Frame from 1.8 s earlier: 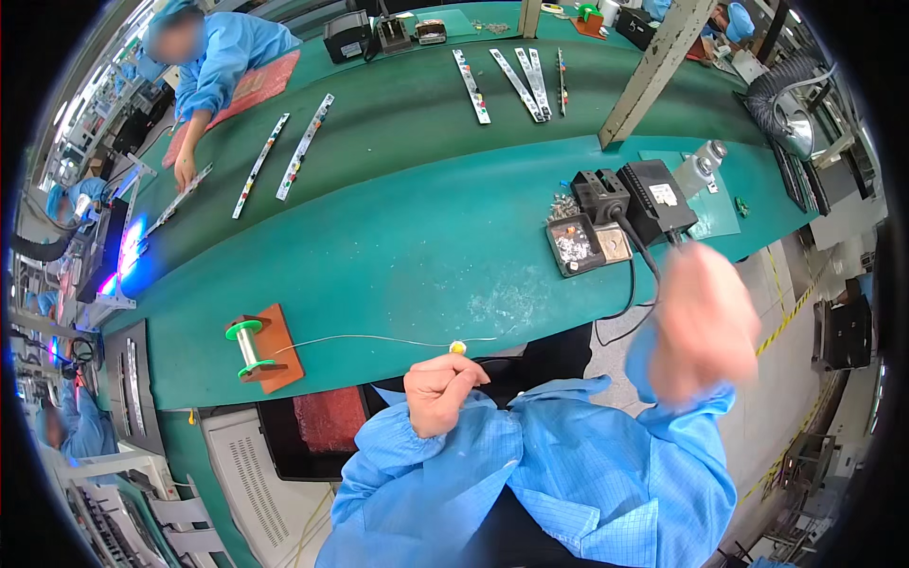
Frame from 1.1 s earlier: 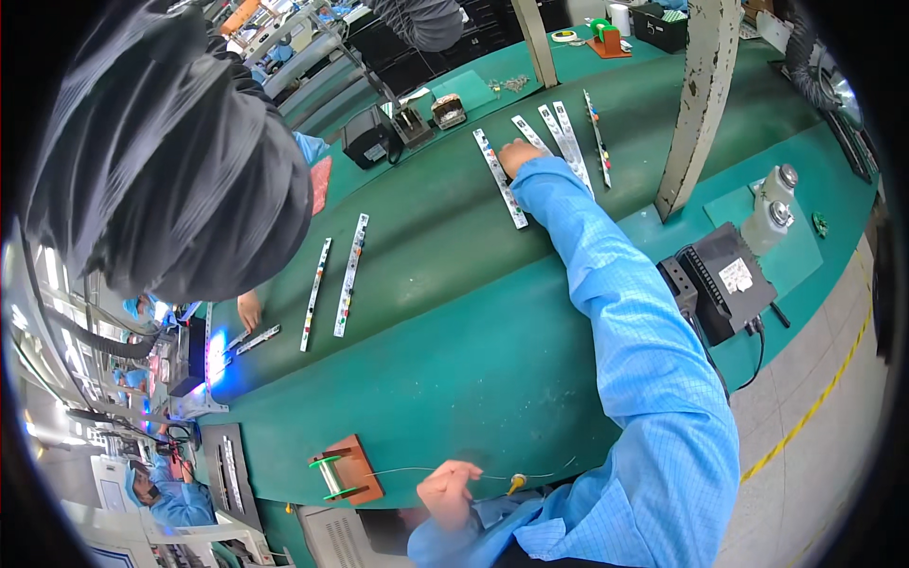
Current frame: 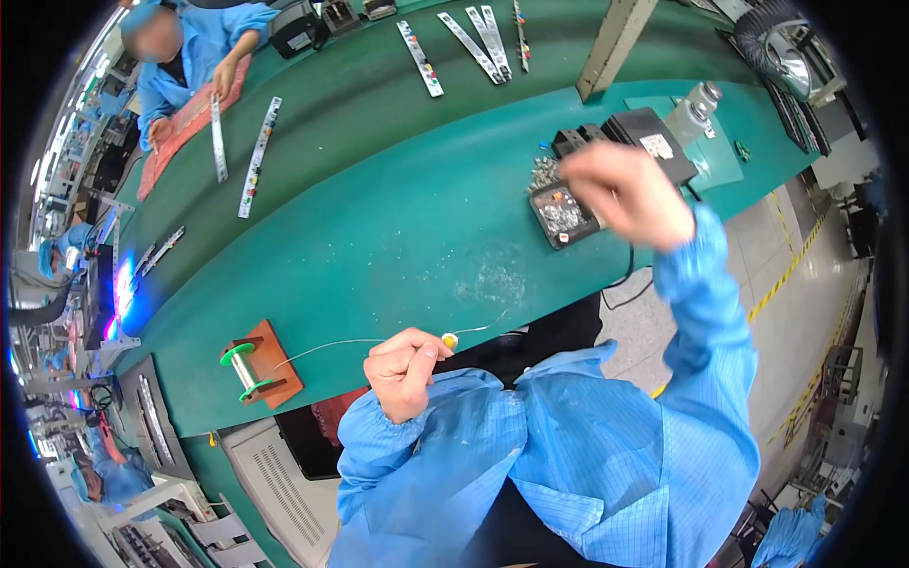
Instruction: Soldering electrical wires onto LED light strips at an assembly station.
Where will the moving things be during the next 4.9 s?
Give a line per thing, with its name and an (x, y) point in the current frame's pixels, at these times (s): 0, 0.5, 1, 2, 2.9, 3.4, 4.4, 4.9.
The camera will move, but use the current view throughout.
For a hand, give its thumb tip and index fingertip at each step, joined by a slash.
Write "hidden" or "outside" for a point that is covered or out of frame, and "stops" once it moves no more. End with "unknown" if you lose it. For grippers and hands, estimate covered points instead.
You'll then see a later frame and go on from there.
thin silver solder wire: (384, 341) (378, 340) (382, 345) (373, 341) (361, 335) (361, 336) (376, 332) (345, 336)
left hand: (428, 349)/(434, 376) (450, 304)/(455, 333) (475, 345)/(474, 366) (516, 345)/(499, 364) (474, 322)/(468, 334) (477, 310)/(475, 311) (462, 301)/(462, 294) (445, 296)/(418, 264)
right hand: (583, 185)/(571, 174) (518, 343)/(512, 340) (511, 348)/(513, 348) (522, 320)/(519, 327) (499, 313)/(489, 302) (489, 304)/(492, 295) (498, 289)/(505, 281) (505, 241)/(492, 203)

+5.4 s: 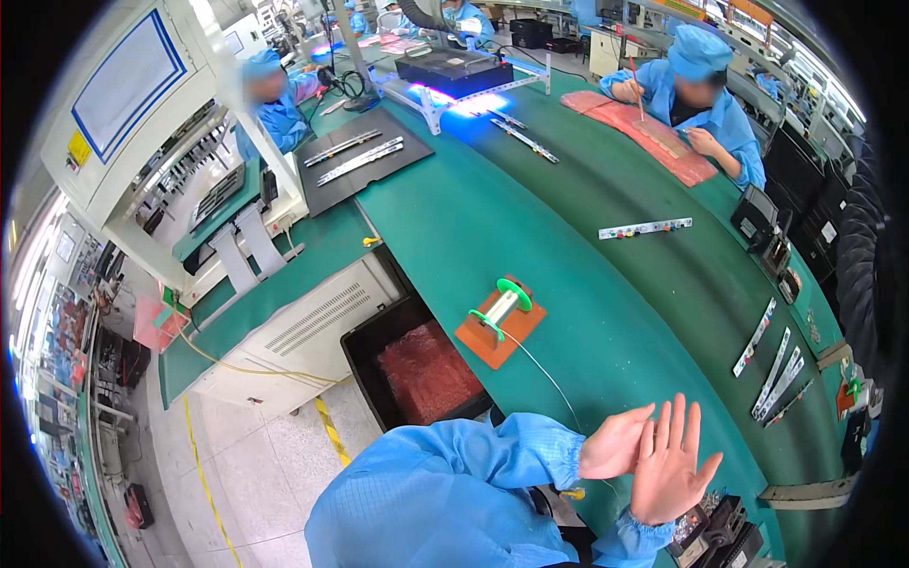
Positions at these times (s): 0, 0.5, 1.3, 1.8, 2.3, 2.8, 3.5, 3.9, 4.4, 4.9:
left hand: (654, 406)/(686, 426) (649, 392)/(682, 416) (640, 394)/(672, 415) (638, 396)/(670, 429) (643, 389)/(678, 421) (638, 396)/(673, 426) (621, 344)/(670, 359) (621, 364)/(668, 383) (637, 387)/(671, 407) (598, 180)/(680, 183)
right hand: (722, 451)/(695, 402) (719, 488)/(699, 422) (701, 476)/(675, 429) (720, 464)/(699, 405) (715, 515)/(711, 531) (628, 412)/(614, 442) (821, 440)/(819, 337) (685, 416)/(659, 384) (670, 460)/(650, 427) (788, 542)/(807, 504)

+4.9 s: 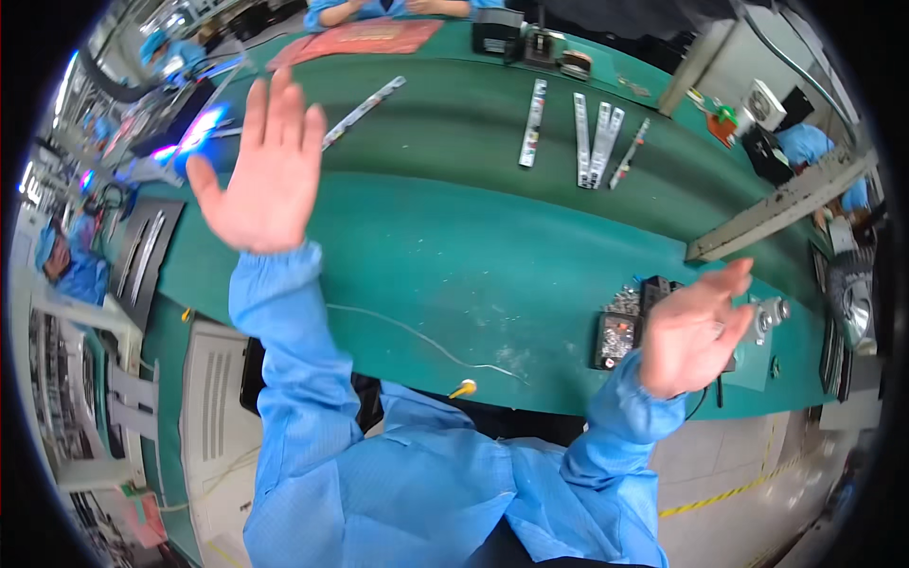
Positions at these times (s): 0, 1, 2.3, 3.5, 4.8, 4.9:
white LED circuit strip: (534, 124) (525, 116) (510, 132) (482, 243) (484, 251) (484, 251)
white LED circuit strip: (582, 139) (581, 136) (563, 126) (490, 249) (470, 265) (469, 270)
white LED circuit strip: (599, 143) (599, 143) (564, 118) (564, 235) (488, 332) (488, 332)
left hand: (197, 158)/(273, 83) (525, 155)/(507, 147) (527, 155)/(528, 163) (450, 293)/(449, 280) (391, 278)/(386, 276) (391, 277)/(385, 276)
right hand: (749, 306)/(736, 255) (589, 160)/(615, 159) (561, 149)/(569, 144) (555, 278)/(557, 265) (551, 269)/(548, 252) (555, 272)/(551, 260)

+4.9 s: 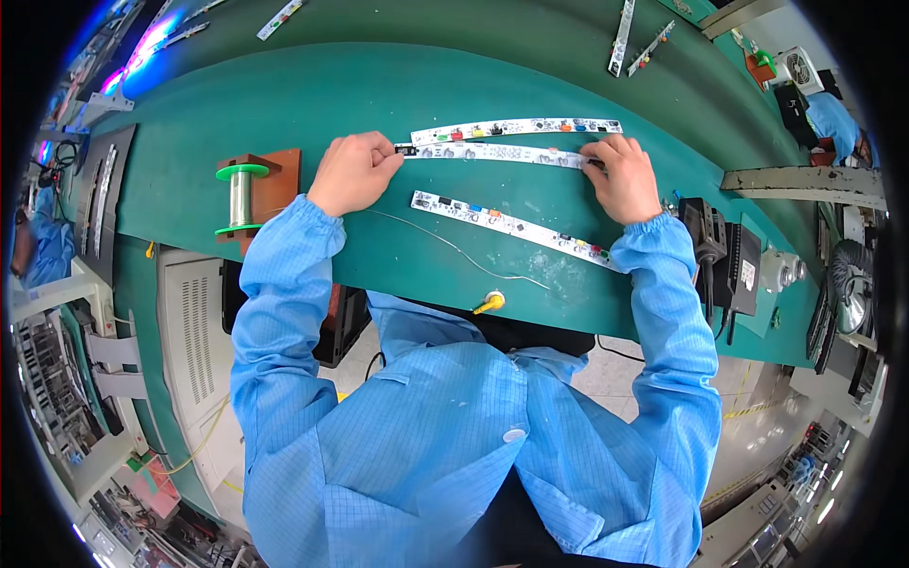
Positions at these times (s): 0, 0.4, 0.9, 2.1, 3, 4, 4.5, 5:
white LED circuit strip: (514, 128) (514, 128) (514, 128) (508, 136) (520, 157) stops
white LED circuit strip: (497, 152) (501, 170) (499, 181) (517, 189) stops
white LED circuit strip: (514, 227) (514, 227) (514, 227) (514, 227) (516, 239) (528, 241) (501, 220) (509, 214)
white LED circuit strip: (652, 48) (652, 48) (652, 48) (652, 48) (652, 48) (652, 48) (652, 48) (635, 28)
left hand: (394, 160)/(385, 159) (389, 150)/(389, 157) (333, 149)/(396, 146) (406, 134)/(404, 132) (401, 205)/(398, 193) (455, 249)/(461, 226) (392, 198)/(384, 185) (569, 49)/(548, 42)
right hand: (594, 166)/(591, 151) (612, 205)/(609, 198) (621, 240)/(620, 242) (603, 150)/(599, 136) (611, 288)/(616, 264) (630, 237)/(633, 220) (609, 235)/(616, 225) (612, 50)/(622, 53)

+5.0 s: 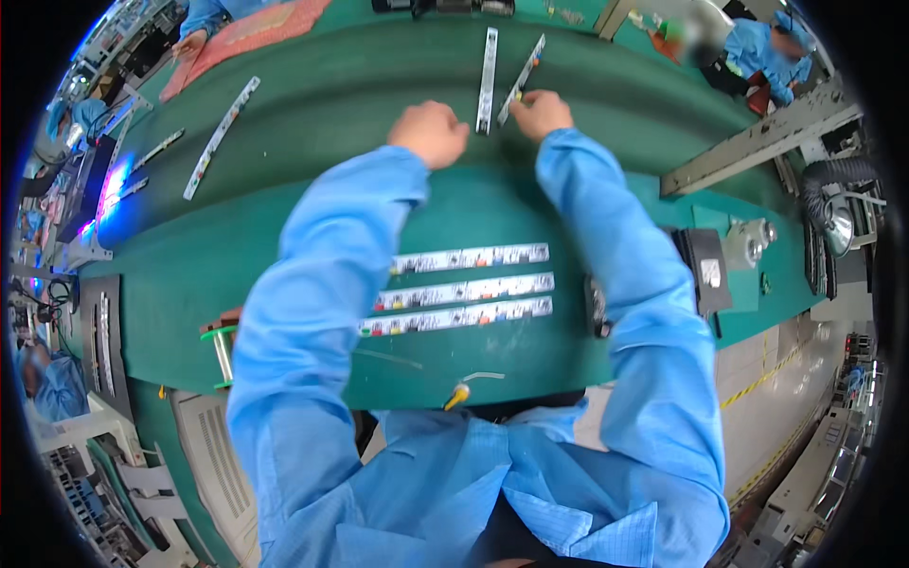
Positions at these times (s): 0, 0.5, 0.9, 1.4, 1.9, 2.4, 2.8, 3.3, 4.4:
white LED circuit strip: (487, 80) (475, 95) (419, 194) (435, 204) (453, 212) (453, 212) (453, 212) (453, 212) (438, 220)
white LED circuit strip: (521, 80) (522, 80) (586, 149) (604, 180) (536, 209) (431, 187) (462, 206) (456, 192) (437, 206)
left hand: (465, 131)/(447, 129) (453, 144)/(434, 148) (353, 228)/(356, 243) (346, 217)/(349, 231) (368, 210)/(362, 209) (426, 308)/(436, 265) (395, 233)/(403, 205) (408, 208)/(411, 190) (338, 219)/(336, 221)
right hand: (511, 108)/(523, 105) (521, 108)/(518, 108) (598, 210)/(590, 191) (616, 259)/(608, 239) (571, 310)/(559, 281) (521, 320)/(509, 285) (559, 168)/(547, 157) (516, 185)/(516, 177) (532, 211)/(539, 201)

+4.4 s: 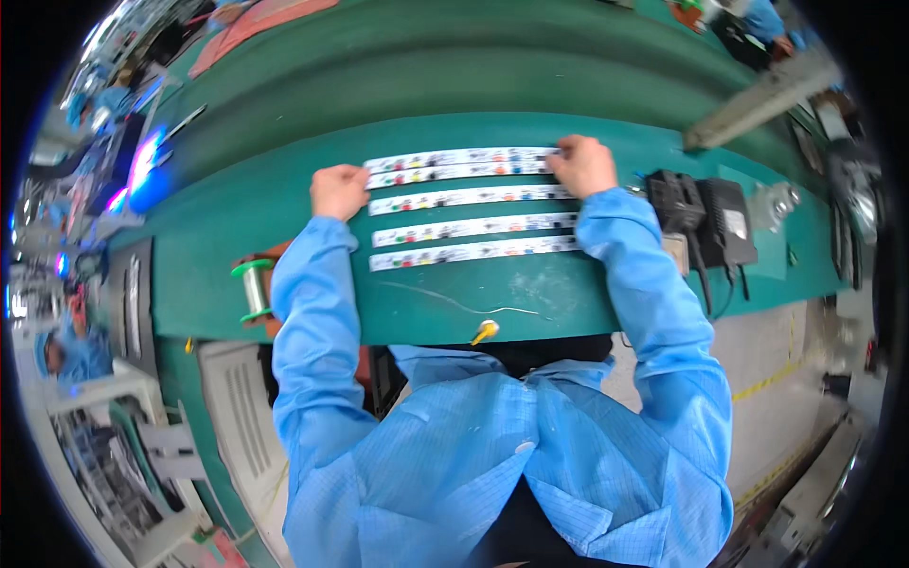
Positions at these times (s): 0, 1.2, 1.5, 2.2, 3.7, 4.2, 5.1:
thin silver solder wire: (425, 293) (425, 293) (425, 293) (425, 293) (445, 318) (453, 310) (453, 314)
black soldering iron: (693, 248) (693, 248) (693, 248) (693, 248) (633, 247) (608, 236) (607, 233)
left hand: (365, 173)/(363, 176) (582, 251)/(578, 255) (585, 279)/(585, 276) (483, 332)/(489, 310) (531, 324)/(534, 316) (524, 271)/(520, 275) (525, 271)/(524, 277)
right hand: (552, 158)/(559, 150) (561, 316)/(550, 313) (532, 309)/(526, 305) (687, 261)/(676, 241) (641, 291)/(648, 266) (618, 229)/(607, 223) (615, 227)/(602, 223)

